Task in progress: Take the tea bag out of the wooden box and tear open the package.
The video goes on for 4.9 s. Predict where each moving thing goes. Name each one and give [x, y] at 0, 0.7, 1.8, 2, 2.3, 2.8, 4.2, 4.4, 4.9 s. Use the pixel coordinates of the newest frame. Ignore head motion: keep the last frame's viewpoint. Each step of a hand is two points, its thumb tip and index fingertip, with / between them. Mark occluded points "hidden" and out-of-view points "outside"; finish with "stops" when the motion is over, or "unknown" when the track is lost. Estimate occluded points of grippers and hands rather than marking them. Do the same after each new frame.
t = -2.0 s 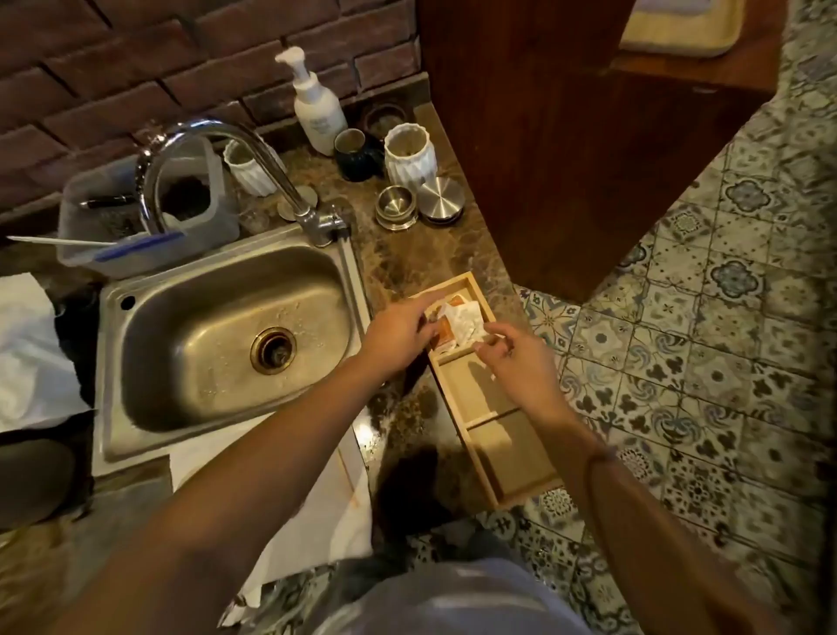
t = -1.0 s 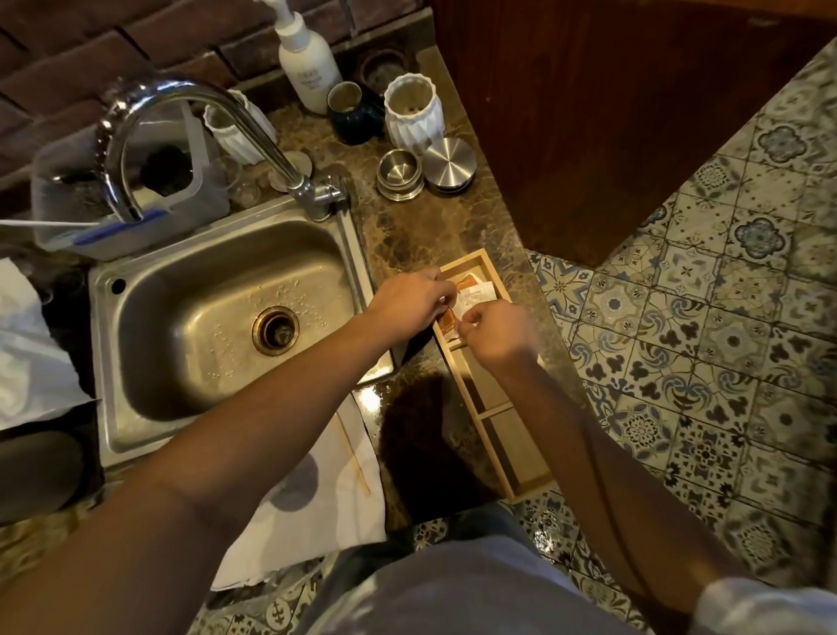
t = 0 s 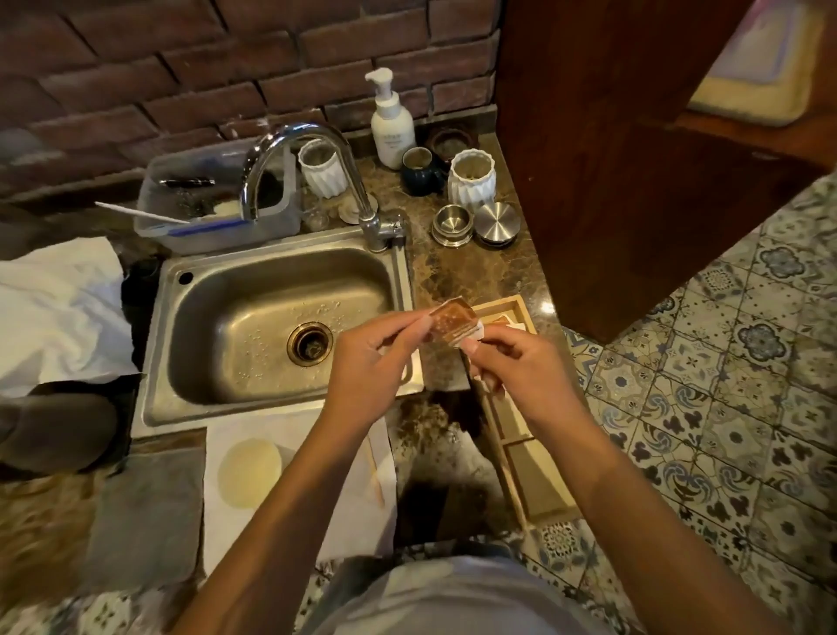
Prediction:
orange and white tea sachet: [455, 321] [248, 447] [36, 597] [27, 581] [43, 594] [66, 577] [34, 616] outside outside
left hand: [419, 319]/[430, 303] [195, 436]/[214, 419] [21, 547]/[57, 550] outside/[29, 564] [27, 538]/[51, 539] [32, 552]/[76, 543] [34, 579]/[71, 577] [54, 598]/[89, 602] [72, 599]/[106, 608]
right hand: [465, 343]/[459, 343] [263, 463]/[254, 467] [62, 568]/[78, 563] [76, 547]/[83, 542] [67, 561]/[73, 559] [90, 557]/[95, 545] [58, 595]/[66, 569] [78, 590]/[68, 578] [82, 616]/[91, 613]

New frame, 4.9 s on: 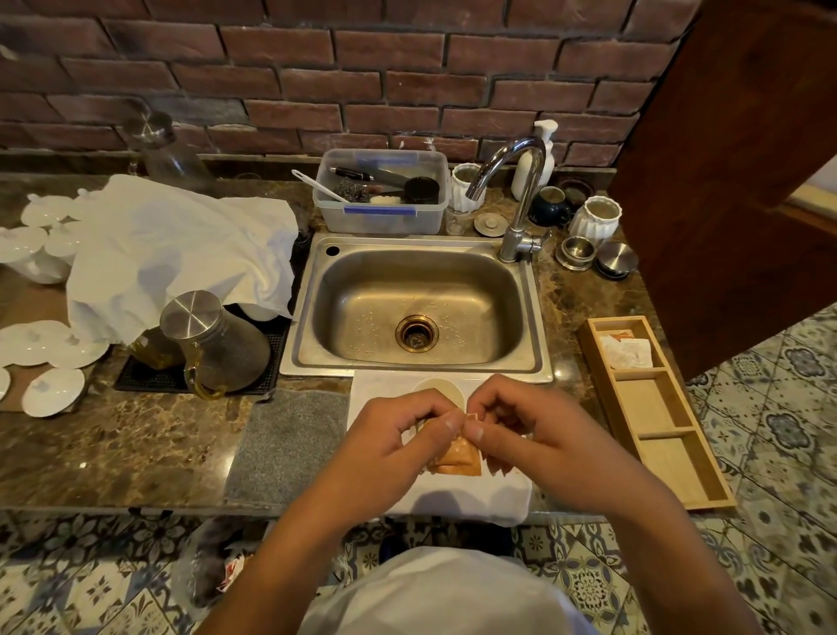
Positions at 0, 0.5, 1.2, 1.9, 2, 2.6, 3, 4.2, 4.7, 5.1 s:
orange and white tea sachet: [455, 449] [456, 461] [434, 428] [431, 418] [431, 419] [429, 410] [428, 408] [433, 400] stops
left hand: [458, 412]/[465, 432] [461, 425]/[469, 442] [435, 392]/[444, 412] [444, 394]/[442, 409] [442, 399]/[441, 413] [445, 387]/[448, 403] [445, 386]/[448, 403] [453, 394]/[457, 413] [450, 392]/[451, 422] [448, 395]/[449, 429]
right hand: [467, 427]/[466, 428] [471, 429]/[465, 433] [445, 400]/[443, 401] [452, 414]/[449, 417] [452, 416]/[447, 421] [457, 405]/[450, 403] [461, 412]/[455, 407] [457, 417]/[457, 431] [460, 419]/[454, 419] [457, 412]/[454, 416]

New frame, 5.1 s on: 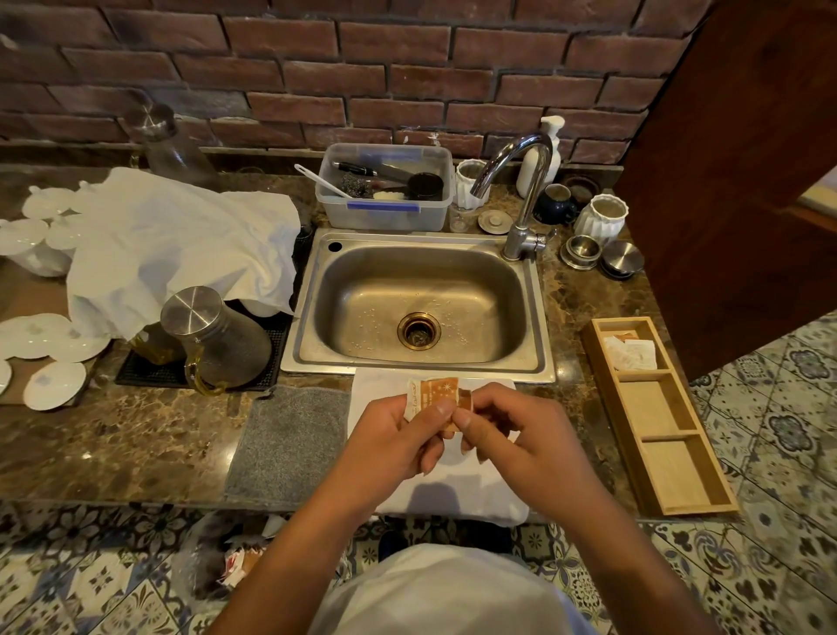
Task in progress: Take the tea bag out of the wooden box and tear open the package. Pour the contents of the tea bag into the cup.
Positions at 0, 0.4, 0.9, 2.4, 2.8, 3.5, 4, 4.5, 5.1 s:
orange and white tea sachet: [435, 399] [441, 406] [431, 401] [422, 390] [444, 393] [521, 378] [526, 364] [544, 382] [515, 383]
narrow orange sachet strip: hidden hidden hidden [515, 371] [574, 401] [596, 438] hidden hidden hidden
left hand: [450, 398]/[450, 433] [449, 419]/[447, 445] [450, 409]/[448, 438] [440, 397]/[438, 434] [464, 407]/[466, 441] [537, 391]/[542, 421] [539, 374]/[534, 409] [557, 395]/[534, 433] [507, 369]/[521, 441]
right hand: [459, 414]/[455, 419] [460, 433]/[462, 446] [463, 428]/[457, 425] [509, 385]/[499, 405] [566, 412]/[553, 424] [589, 448]/[578, 453] [579, 430]/[581, 442] [552, 374]/[527, 348] [533, 373]/[524, 364]

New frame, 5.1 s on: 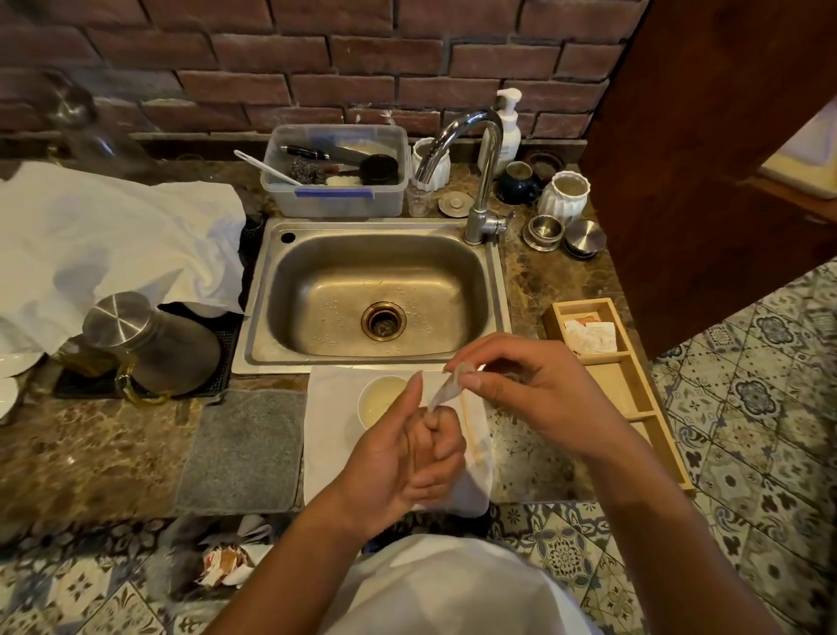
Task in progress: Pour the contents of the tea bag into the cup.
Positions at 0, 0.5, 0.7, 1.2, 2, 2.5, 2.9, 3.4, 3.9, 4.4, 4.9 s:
orange and white tea sachet: [447, 389] [430, 397] [420, 418] [414, 432] [393, 431] [392, 432] stops
left hand: [432, 378]/[448, 453] [421, 404]/[429, 410] [406, 420]/[415, 431] [408, 442]/[413, 461] [384, 433]/[384, 462] [385, 428]/[381, 457] [385, 430]/[377, 459] [383, 434]/[380, 467] stops
right hand: [466, 377]/[457, 368] [448, 396]/[452, 401] [436, 429]/[433, 430] [416, 442]/[421, 453] [401, 437]/[412, 458] [401, 434]/[408, 457] [399, 433]/[406, 456] [397, 437]/[404, 457] [394, 438]/[400, 458] stops

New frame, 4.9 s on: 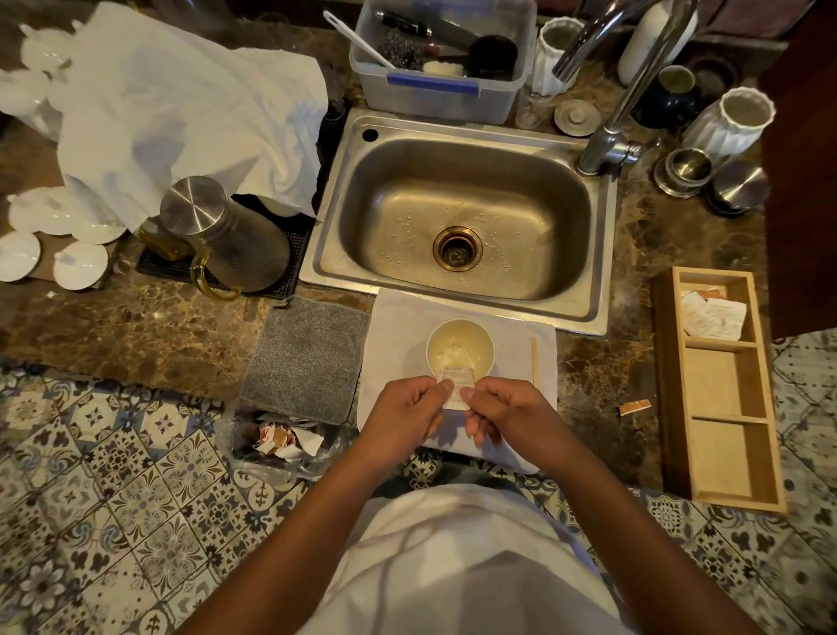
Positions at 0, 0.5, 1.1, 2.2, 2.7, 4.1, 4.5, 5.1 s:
orange and white tea sachet: [456, 388] [455, 387] [454, 389] [465, 382] [464, 382] [461, 371] [458, 373] [467, 373]
left hand: [446, 383]/[436, 416] [447, 381]/[435, 418] [447, 380]/[440, 418] [455, 369]/[461, 404] [455, 369]/[461, 400] [443, 375]/[447, 402] [450, 365]/[451, 402] [454, 369]/[456, 401]
right hand: [461, 389]/[464, 416] [461, 389]/[464, 416] [459, 387]/[462, 417] [475, 369]/[469, 399] [469, 369]/[466, 397] [476, 372]/[475, 400] [474, 380]/[473, 400] [471, 377]/[480, 392]

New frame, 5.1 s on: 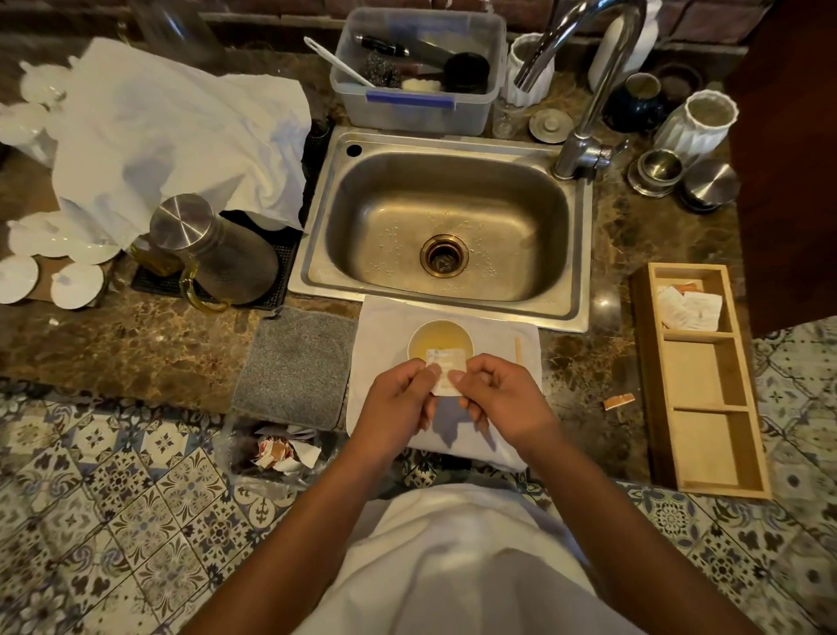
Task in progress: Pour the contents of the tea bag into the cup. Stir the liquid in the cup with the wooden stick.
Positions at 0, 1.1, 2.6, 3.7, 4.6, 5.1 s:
orange and white tea sachet: [446, 371] [571, 406] [606, 407] hidden [605, 410] [605, 410]
left hand: [433, 367]/[435, 398] [555, 413]/[545, 429] [597, 405]/[585, 418] [564, 355]/[567, 365] [418, 334]/[409, 353] [415, 335]/[403, 358]
right hand: [451, 375]/[460, 389] [577, 431]/[567, 450] [605, 426]/[598, 441] [587, 380]/[589, 387] [516, 391]/[533, 384] [525, 390]/[531, 403]

